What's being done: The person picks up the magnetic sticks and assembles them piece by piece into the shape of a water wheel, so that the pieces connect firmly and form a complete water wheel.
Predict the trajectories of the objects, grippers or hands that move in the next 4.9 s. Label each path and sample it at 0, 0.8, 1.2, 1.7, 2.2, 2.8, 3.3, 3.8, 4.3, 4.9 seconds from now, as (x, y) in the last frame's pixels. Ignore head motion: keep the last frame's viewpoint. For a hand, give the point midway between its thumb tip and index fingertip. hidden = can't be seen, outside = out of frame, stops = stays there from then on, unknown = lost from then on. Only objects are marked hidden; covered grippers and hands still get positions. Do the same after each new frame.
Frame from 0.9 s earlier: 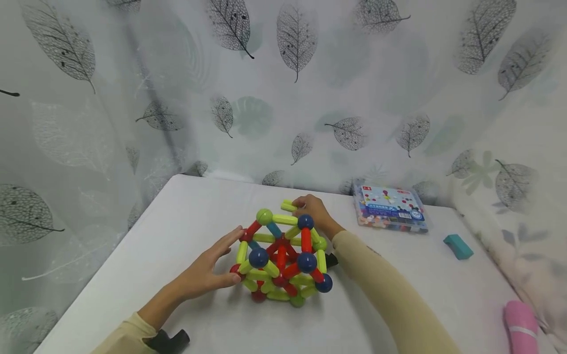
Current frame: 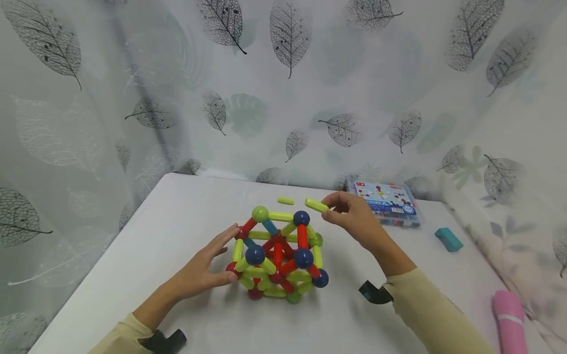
long lime-green magnetic stick: (316, 206) (280, 254) (281, 256) (281, 258) (292, 258) stops
short lime-green magnetic stick: (285, 201) (285, 201) (285, 201) (285, 201) (285, 201) (285, 201) (285, 201) (285, 201) (286, 200) (313, 189)
left hand: (241, 251) (244, 252) (244, 258) (245, 259) (245, 259) (251, 258) (254, 250) (256, 257) stops
right hand: (323, 210) (292, 256) (290, 257) (290, 262) (310, 250) (322, 260) (328, 259) (307, 201) (292, 203) (316, 193)

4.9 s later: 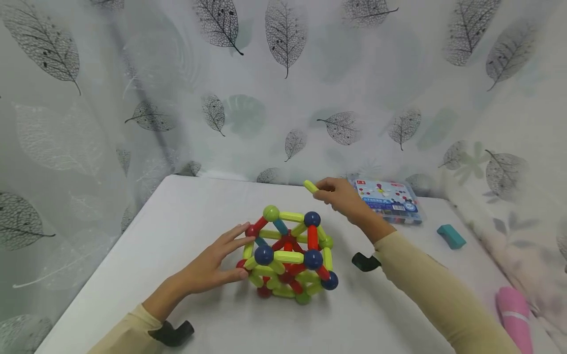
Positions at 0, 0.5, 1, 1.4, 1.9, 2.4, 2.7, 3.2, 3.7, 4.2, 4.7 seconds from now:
magnetic ball-and-stick water wheel: (287, 255) (288, 255) (287, 256) (287, 257) (289, 257) (289, 257) (290, 255) (289, 255) (289, 241) stops
long lime-green magnetic stick: (289, 257) (289, 257) (289, 257) (289, 257) (289, 257) (289, 257) (289, 257) (289, 257) (294, 237) stops
short lime-green magnetic stick: (312, 188) (296, 209) (277, 224) (264, 234) (265, 237) (267, 234) (269, 229) (269, 229) (271, 215) stops
left hand: (255, 257) (256, 258) (256, 258) (256, 259) (259, 246) (259, 243) (259, 245) (255, 253) (257, 239) (257, 239) (259, 244)
right hand: (315, 193) (301, 213) (278, 226) (269, 233) (270, 236) (272, 232) (302, 218) (336, 259) (331, 243) (331, 243) (327, 245)

